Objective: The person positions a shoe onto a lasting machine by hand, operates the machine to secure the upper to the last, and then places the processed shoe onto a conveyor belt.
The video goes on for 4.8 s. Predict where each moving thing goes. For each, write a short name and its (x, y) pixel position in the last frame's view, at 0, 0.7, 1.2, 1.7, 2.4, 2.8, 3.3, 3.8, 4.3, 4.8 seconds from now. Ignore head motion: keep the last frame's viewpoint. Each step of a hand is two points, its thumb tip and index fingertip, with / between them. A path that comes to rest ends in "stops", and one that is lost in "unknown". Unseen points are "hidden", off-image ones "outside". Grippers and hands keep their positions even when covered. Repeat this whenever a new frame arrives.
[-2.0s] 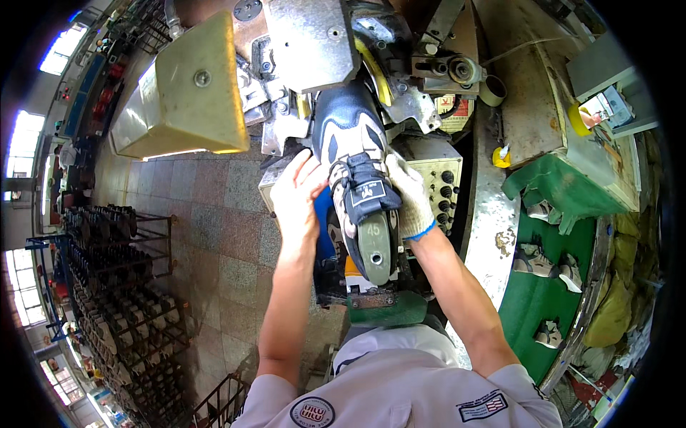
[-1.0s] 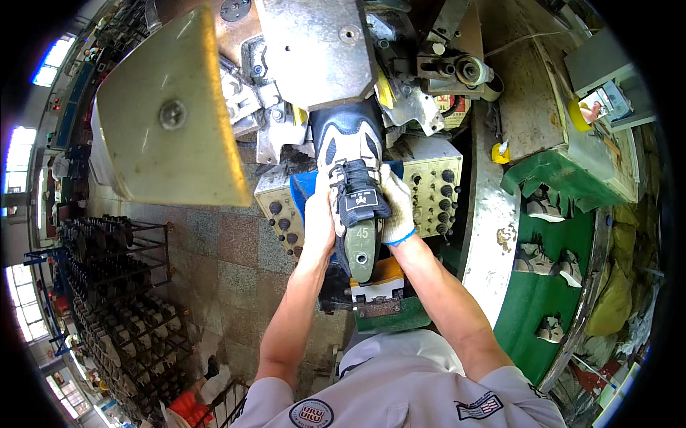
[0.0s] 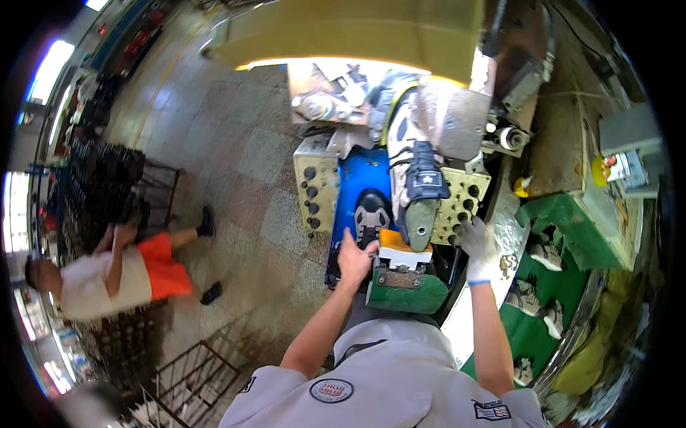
beige and black sneaker on a last: (371, 217) (336, 262) (496, 318) (498, 360) (480, 390) stops
beige and black sneaker on a last: (523, 370) (523, 370) (523, 370) (523, 370) (519, 378) (542, 359) (495, 255) (426, 169) (413, 159) (413, 163)
left hand: (374, 241)/(347, 228) (330, 277)/(322, 265) (453, 274)/(453, 257) (502, 324)/(496, 316) (467, 319)/(461, 312) (515, 311)/(512, 301) (459, 212)/(452, 207) (374, 161)/(362, 140) (375, 158)/(397, 162) (377, 163)/(399, 172)
right hand: (492, 227)/(472, 216) (492, 257)/(476, 241) (517, 280)/(494, 257) (516, 341)/(507, 338) (517, 371)/(514, 373) (531, 365)/(534, 345) (504, 253)/(485, 233) (447, 163)/(433, 148) (433, 156)/(421, 144) (432, 158)/(415, 161)

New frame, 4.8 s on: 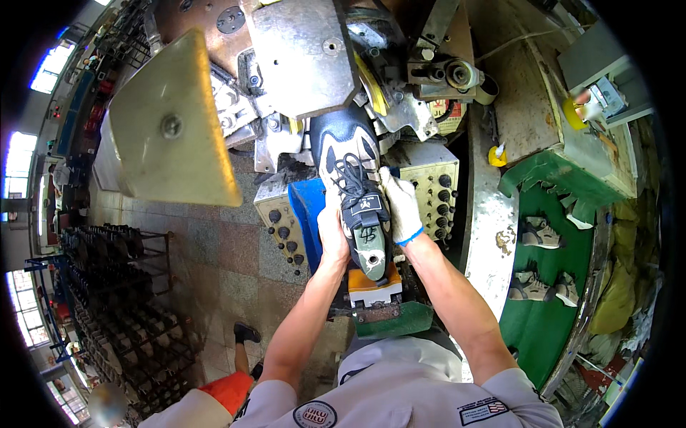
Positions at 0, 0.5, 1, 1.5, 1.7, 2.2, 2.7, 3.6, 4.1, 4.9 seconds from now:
beige and black sneaker on a last: (333, 242) (333, 242) (339, 247) (312, 328) (421, 315) (492, 312) (509, 342) stops
beige and black sneaker on a last: (530, 287) (530, 287) (530, 287) (530, 287) (530, 287) (530, 287) (512, 294) (425, 248) (352, 189) (351, 191)
left hand: (328, 192)/(355, 193) (330, 246)/(316, 242) (354, 271)/(339, 262) (289, 367)/(290, 327) (380, 347)/(382, 307) (543, 302)/(534, 298) (498, 299)/(491, 291) (392, 218)/(390, 213) (308, 178)/(297, 160) (323, 198)/(343, 190)
right hand: (383, 170)/(368, 178) (458, 204)/(434, 192) (495, 254)/(480, 241) (471, 313)/(427, 274) (502, 289)/(448, 266) (550, 311)/(543, 296) (522, 304)/(524, 310) (470, 251)/(450, 229) (388, 181)/(376, 158) (381, 179)/(370, 164)

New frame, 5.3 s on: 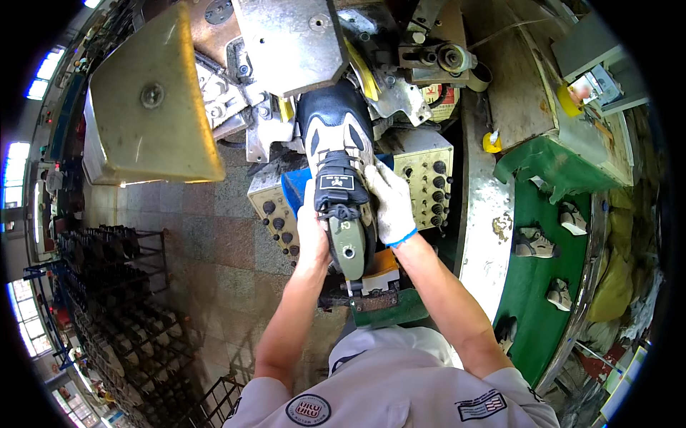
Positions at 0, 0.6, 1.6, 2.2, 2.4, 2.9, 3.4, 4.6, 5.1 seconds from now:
beige and black sneaker on a last: hidden hidden (338, 245) (341, 240) (303, 291) (467, 287) (522, 310) (522, 348) (522, 348)
beige and black sneaker on a last: (558, 294) (558, 294) (558, 294) (558, 294) (558, 294) (558, 294) (558, 294) (552, 306) (473, 253)
left hand: (308, 185)/(334, 182) (321, 182)/(344, 177) (346, 251)/(329, 230) (354, 262)/(329, 247) (319, 304)/(288, 285) (457, 313)/(423, 266) (538, 291)/(536, 285) (499, 280)/(494, 275) (449, 207)/(446, 210)
right hand: (371, 167)/(358, 153) (376, 163)/(363, 154) (428, 187)/(416, 174) (472, 229)/(465, 215) (440, 261)/(432, 234) (503, 261)/(477, 244) (545, 297)/(539, 290) (553, 317)/(551, 304) (513, 254)/(490, 229)

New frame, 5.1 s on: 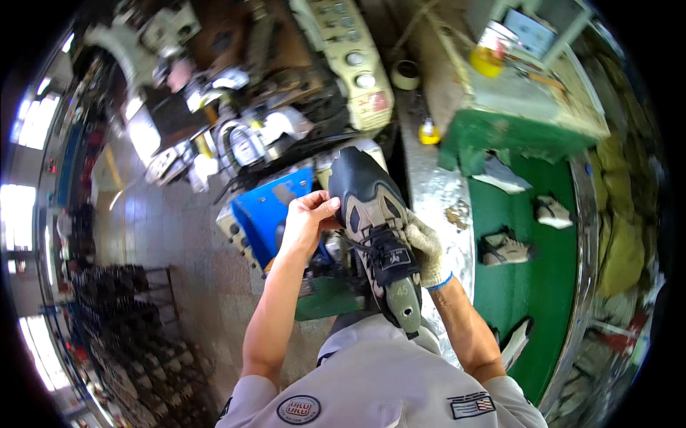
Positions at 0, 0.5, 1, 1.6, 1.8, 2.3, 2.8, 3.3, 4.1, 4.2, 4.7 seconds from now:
beige and black sneaker on a last: hidden hidden hidden hidden hidden hidden (312, 257) (295, 254) (395, 264) (430, 269) (504, 319)
beige and black sneaker on a last: (375, 235) (249, 198) (245, 194) (245, 192) (244, 192) (247, 196) (243, 196) (243, 196) (243, 196) hidden hidden
left hand: (338, 197)/(339, 201) (238, 198)/(234, 185) (237, 201)/(255, 195) (246, 202)/(267, 198) (244, 200)/(267, 198) (248, 202)/(263, 196) (321, 267)/(297, 256) (302, 260)/(282, 254) (380, 224)/(388, 227) (432, 230)/(437, 241) (426, 267)/(421, 267)
right hand: (411, 227)/(392, 210) (284, 182)/(282, 168) (274, 174)/(272, 166) (279, 173)/(273, 175) (281, 176)/(273, 179) (282, 172)/(277, 177) (381, 209)/(377, 201) (375, 205)/(370, 197) (413, 226)/(414, 192) (461, 234)/(461, 209) (512, 285)/(521, 295)

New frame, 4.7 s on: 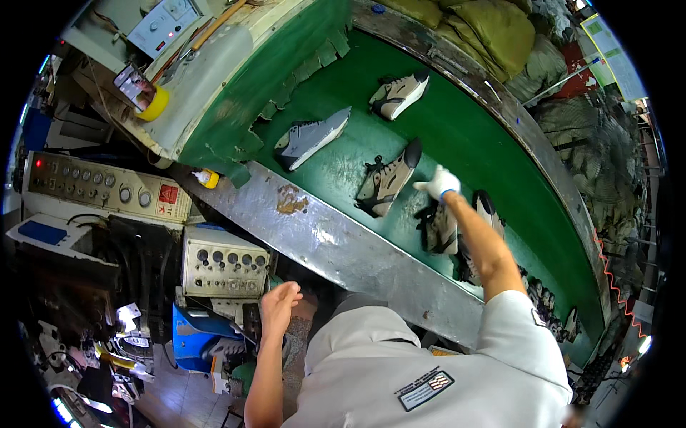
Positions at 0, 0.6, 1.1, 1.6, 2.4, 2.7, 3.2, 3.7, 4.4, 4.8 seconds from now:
beige and black sneaker on a last: hidden hidden hidden hidden hidden hidden hidden (244, 336) (237, 400) (234, 345)
beige and black sneaker on a last: (388, 179) (345, 214) (200, 347) (158, 364) (156, 364) (157, 365) (155, 368) (154, 375) stops
left hand: (293, 285)/(296, 284) (250, 279)/(252, 270) (181, 339)/(183, 340) (157, 366)/(151, 360) (164, 363)/(167, 349) (168, 359)/(172, 346) (164, 361)/(170, 349) (253, 342)/(246, 352) outside/(220, 417) (182, 367)/(190, 345)
right hand: (412, 184)/(435, 177) (358, 217)/(342, 211) (192, 332)/(191, 323) (151, 345)/(150, 335) (158, 336)/(159, 330) (157, 335)/(160, 333) (159, 329)/(162, 332) (216, 295)/(211, 290) (183, 388)/(183, 373) (187, 331)/(180, 327)

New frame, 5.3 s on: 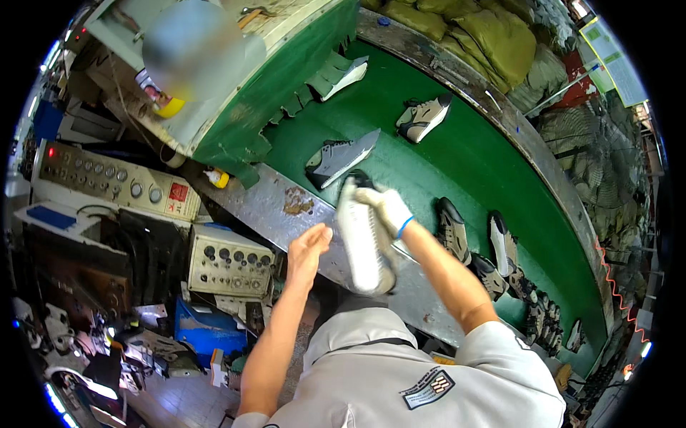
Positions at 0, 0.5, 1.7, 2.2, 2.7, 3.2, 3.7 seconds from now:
beige and black sneaker on a last: (364, 233) (411, 215) stops
beige and black sneaker on a last: (423, 118) (423, 118) (262, 263) (188, 341) (177, 337) (179, 333) (180, 327)
left hand: (324, 234)/(322, 229) (286, 288)/(286, 284) (196, 278)/(205, 267) (169, 360)/(165, 353) (167, 352)/(171, 338) (170, 348)/(174, 336) (187, 352)/(193, 342)
right hand: (359, 193)/(360, 198) (379, 150)/(385, 158) (264, 247)/(248, 260) (168, 339)/(166, 325) (157, 328)/(154, 323) (168, 322)/(166, 322) (174, 300)/(172, 302)

